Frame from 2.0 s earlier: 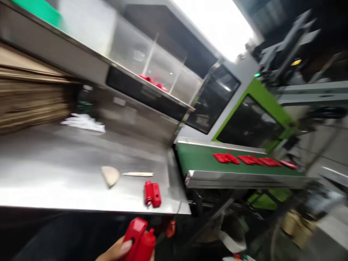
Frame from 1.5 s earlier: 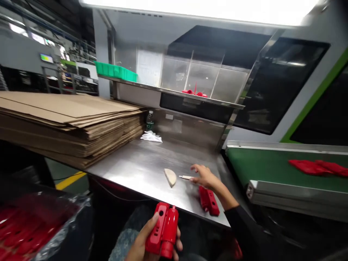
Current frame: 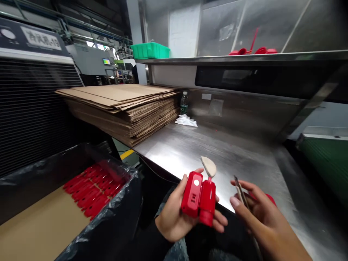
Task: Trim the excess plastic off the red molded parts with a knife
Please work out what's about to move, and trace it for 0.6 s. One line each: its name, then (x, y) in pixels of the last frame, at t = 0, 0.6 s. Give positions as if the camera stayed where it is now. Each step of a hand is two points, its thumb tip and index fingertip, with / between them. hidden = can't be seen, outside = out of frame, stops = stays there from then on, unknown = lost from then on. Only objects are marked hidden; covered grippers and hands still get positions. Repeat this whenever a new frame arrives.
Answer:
small knife with pale handle: (243, 199) (231, 220)
left hand: (187, 175)/(207, 172) (188, 174)/(201, 177)
right hand: (234, 198)/(233, 183) (229, 227)/(222, 207)

